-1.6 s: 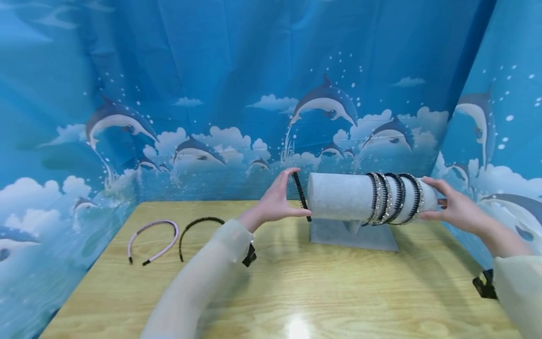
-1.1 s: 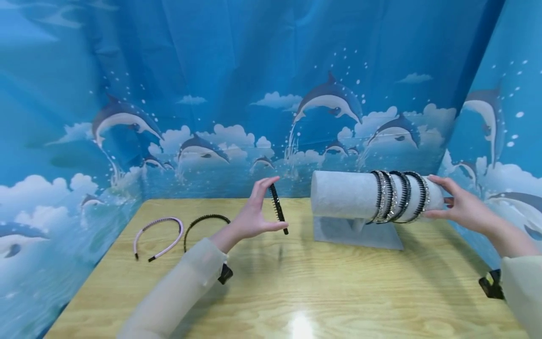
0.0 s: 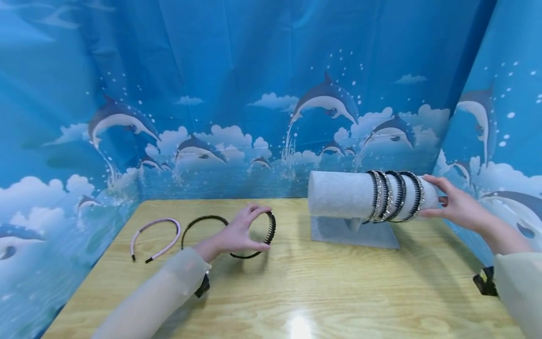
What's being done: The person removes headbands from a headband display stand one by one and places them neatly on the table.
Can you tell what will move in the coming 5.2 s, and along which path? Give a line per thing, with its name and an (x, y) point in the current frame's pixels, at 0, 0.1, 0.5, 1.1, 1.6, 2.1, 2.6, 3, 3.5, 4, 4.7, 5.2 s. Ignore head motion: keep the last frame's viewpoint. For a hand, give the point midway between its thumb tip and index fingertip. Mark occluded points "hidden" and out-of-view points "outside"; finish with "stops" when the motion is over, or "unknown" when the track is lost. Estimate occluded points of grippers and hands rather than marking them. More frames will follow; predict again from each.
black toothed headband: (262, 234) (262, 236) (262, 248) (264, 254) (259, 254) (258, 254) (255, 246) (255, 239) (254, 233) (254, 232) (253, 228) (257, 220)
left hand: (270, 228) (272, 232) (275, 245) (280, 253) (260, 236) (246, 237) (240, 236) (237, 235) (238, 232) (236, 243) (243, 231) (304, 180)

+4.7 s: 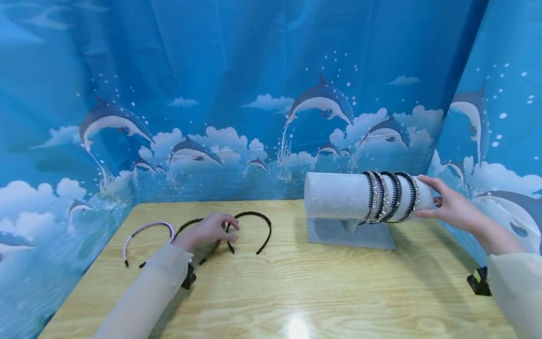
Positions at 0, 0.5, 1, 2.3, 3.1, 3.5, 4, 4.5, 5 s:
black rhinestone headband: (373, 198) (373, 198) (373, 198) (366, 198) (346, 197) (331, 195) (325, 194) stops
left hand: (239, 233) (300, 181) (367, 177) (375, 188) (351, 189) (337, 189) (331, 186) stops

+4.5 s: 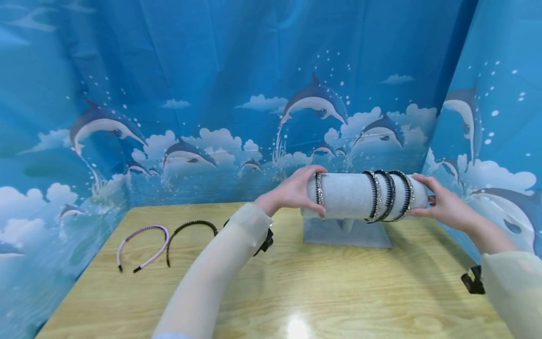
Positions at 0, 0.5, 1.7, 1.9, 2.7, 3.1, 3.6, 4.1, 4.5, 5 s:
black rhinestone headband: (320, 194) (320, 194) (306, 192) (303, 192) (284, 197) (266, 205) (223, 233) (162, 255) (132, 267) (128, 280)
left hand: (327, 190) (326, 187) (312, 186) (309, 187) (282, 193) (260, 200) (213, 229) (154, 250) (129, 255) (131, 260)

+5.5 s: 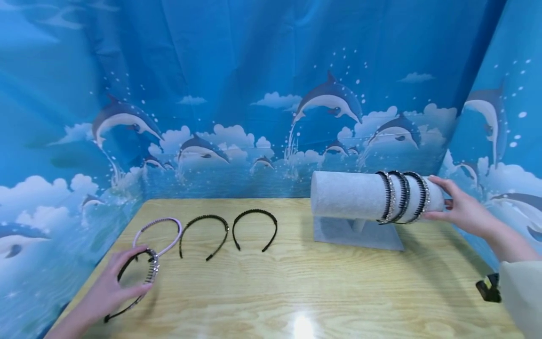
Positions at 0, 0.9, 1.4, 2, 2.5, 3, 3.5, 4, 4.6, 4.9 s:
black rhinestone headband: (137, 281) (133, 294) (134, 294) (131, 295) (131, 296) (130, 296) (121, 297) stops
left hand: (148, 264) (148, 283) (149, 281) (145, 278) (145, 277) (142, 276) (147, 258) (199, 204) (297, 170) (338, 156)

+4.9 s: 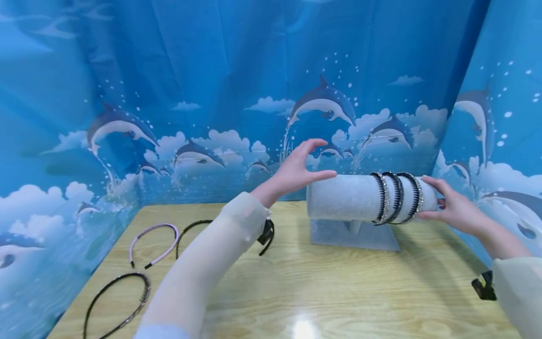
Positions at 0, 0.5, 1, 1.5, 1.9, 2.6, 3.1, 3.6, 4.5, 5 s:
black rhinestone headband: (384, 199) (384, 199) (384, 198) (374, 199) (366, 198) (348, 198) (336, 198) (315, 197) (314, 196) (306, 195)
left hand: (332, 158) (380, 176) (388, 189) (380, 195) (372, 195) (356, 193) (341, 194) (323, 191) (320, 195) (311, 192)

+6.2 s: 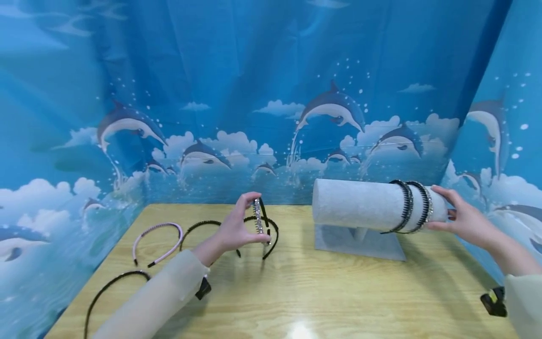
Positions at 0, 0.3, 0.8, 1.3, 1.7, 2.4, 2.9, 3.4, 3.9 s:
black rhinestone headband: (262, 222) (233, 230) (208, 250) (205, 274) (207, 288) (212, 297) (208, 300) (202, 303) (200, 311)
left hand: (266, 216) (240, 224) (218, 242) (217, 264) (222, 279) (233, 294) (230, 285) (221, 278) (210, 281)

